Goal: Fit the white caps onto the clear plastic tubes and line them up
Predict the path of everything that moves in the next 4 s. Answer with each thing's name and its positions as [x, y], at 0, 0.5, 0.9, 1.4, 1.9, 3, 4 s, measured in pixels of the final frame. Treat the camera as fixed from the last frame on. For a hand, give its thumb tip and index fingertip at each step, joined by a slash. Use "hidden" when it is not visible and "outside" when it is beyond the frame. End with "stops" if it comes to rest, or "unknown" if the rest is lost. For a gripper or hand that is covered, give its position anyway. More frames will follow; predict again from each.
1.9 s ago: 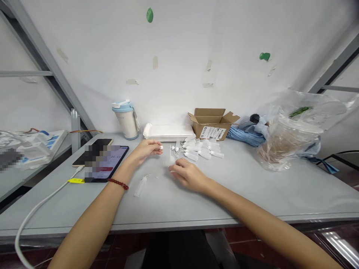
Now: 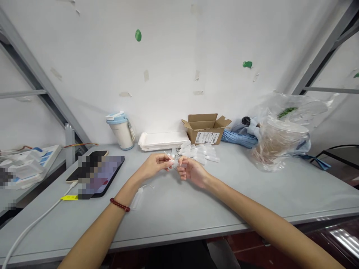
white cap with needle tip: [172, 161] [171, 159] [172, 160] [170, 162] [175, 164] [172, 162] [180, 173]
clear plastic tube: [178, 163] [178, 159] [178, 162] [177, 164] [182, 166] [178, 163] [186, 174]
left hand: [175, 163]/[174, 164] [172, 154]/[172, 165] [175, 161]/[173, 164] [174, 157]/[169, 168] [178, 162]/[173, 169] [175, 157]/[171, 168] [161, 154]/[160, 157]
right hand: [181, 163]/[181, 163] [179, 161]/[175, 157] [180, 157]/[184, 169] [176, 166]/[176, 163] [184, 156]/[183, 166] [178, 163]/[175, 162] [184, 169]/[184, 165]

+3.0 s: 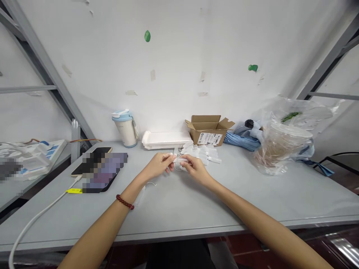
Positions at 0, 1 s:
white cap with needle tip: [174, 161] [181, 172]
clear plastic tube: [181, 162] [188, 173]
left hand: [178, 156]/[174, 166] [164, 152]/[163, 156]
right hand: [181, 162]/[178, 161] [186, 168]/[186, 164]

